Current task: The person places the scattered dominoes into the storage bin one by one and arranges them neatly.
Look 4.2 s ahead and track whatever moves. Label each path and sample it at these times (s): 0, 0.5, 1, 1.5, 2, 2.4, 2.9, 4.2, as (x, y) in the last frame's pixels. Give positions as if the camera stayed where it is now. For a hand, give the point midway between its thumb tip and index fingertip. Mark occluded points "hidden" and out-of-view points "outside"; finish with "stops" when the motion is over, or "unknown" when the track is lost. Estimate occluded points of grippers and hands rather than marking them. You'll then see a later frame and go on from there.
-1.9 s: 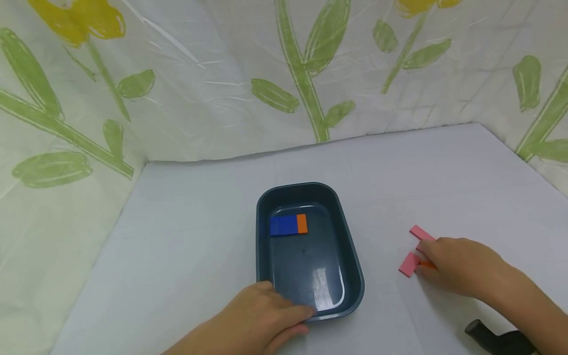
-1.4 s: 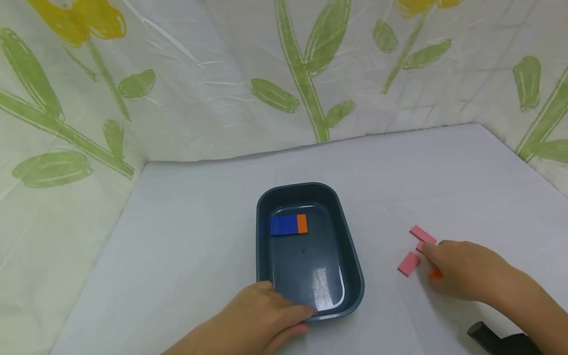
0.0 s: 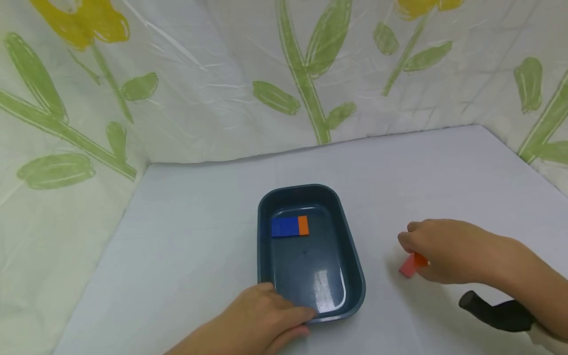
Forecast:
orange domino: (421, 259) (400, 240) (372, 223) (349, 218) (332, 220) hidden hidden (308, 225)
right hand: (414, 266) (395, 246) (367, 230) (347, 225) (331, 220) (321, 227) (318, 229) (297, 224)

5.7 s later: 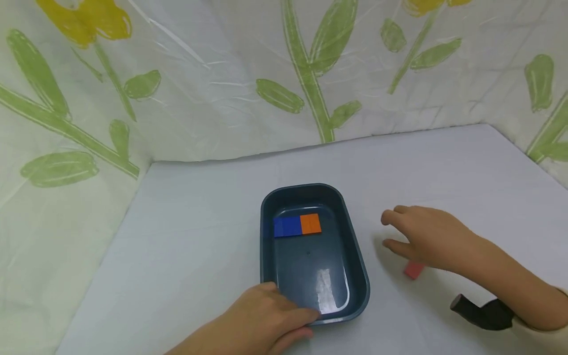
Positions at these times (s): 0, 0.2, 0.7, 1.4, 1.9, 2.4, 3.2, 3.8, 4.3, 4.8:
pink domino: (414, 269) (414, 269) (412, 267) (414, 268) (408, 260) (388, 247) (345, 241) (317, 253) (304, 259) (300, 255)
right hand: (381, 239) (395, 255) (402, 271) (406, 274) (397, 265) (382, 256) (338, 246) (312, 249) (297, 254) (288, 253)

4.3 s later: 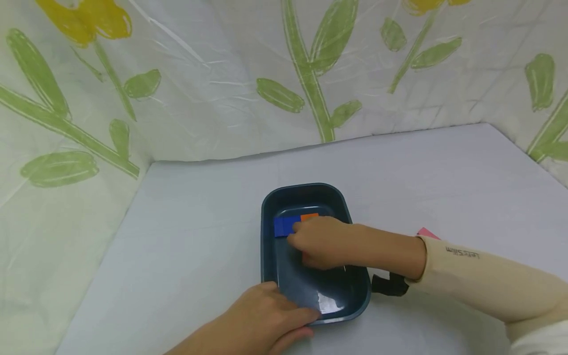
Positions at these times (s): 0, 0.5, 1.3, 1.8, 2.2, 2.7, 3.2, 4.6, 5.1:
pink domino: (304, 258) (300, 254) (293, 248) (286, 245) (283, 244) stops
right hand: (297, 253) (289, 253) (299, 270) (294, 264) (292, 262) (288, 263) (293, 259) (422, 257) (429, 252)

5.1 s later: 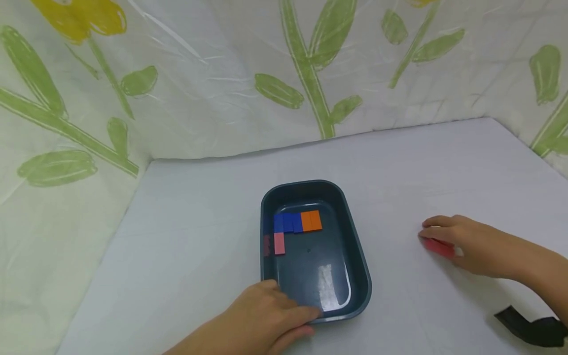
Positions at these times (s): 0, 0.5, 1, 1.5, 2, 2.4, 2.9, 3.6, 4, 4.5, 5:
pink domino: (439, 248) (424, 251) (410, 250) (406, 246) (398, 252) (399, 254) (394, 242) (360, 238) (330, 252) (315, 262) (305, 264)
pink domino: (434, 242) (438, 250) (423, 251) (421, 247) stops
right hand: (430, 249) (416, 252) (405, 254) (404, 252) (396, 253) (394, 259) (391, 251) (355, 246) (326, 255) (312, 264) (299, 264)

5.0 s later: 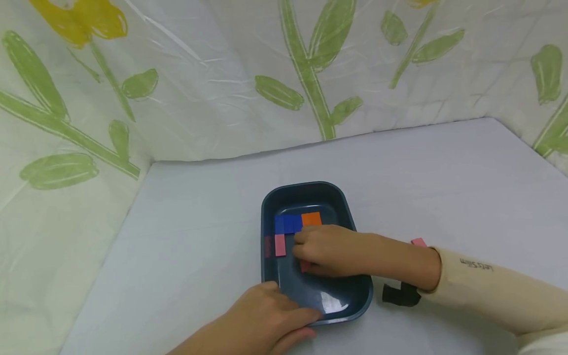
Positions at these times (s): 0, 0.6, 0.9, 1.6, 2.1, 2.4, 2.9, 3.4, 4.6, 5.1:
pink domino: (305, 265) (302, 259) (294, 255) (290, 244) stops
pink domino: (419, 243) (419, 243) (419, 243) (419, 243) (419, 243) (419, 243) (419, 243) (424, 251) (376, 229) (346, 237)
right hand: (299, 266) (308, 286) (305, 285) (300, 277) (303, 273) (329, 257) (402, 243) (416, 254) (375, 240) (346, 248)

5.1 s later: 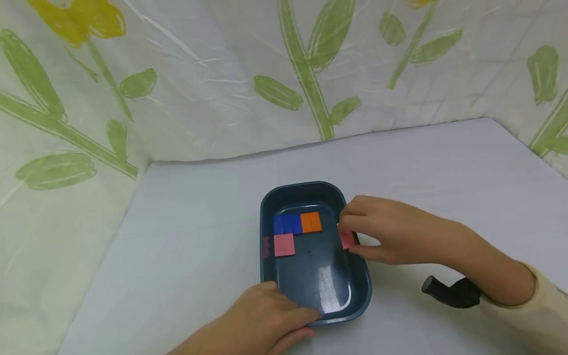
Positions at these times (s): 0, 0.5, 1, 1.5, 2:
pink domino: (346, 237) (326, 243) (314, 254) (303, 257) (302, 249)
right hand: (345, 248) (325, 249) (312, 256) (297, 256) (307, 278)

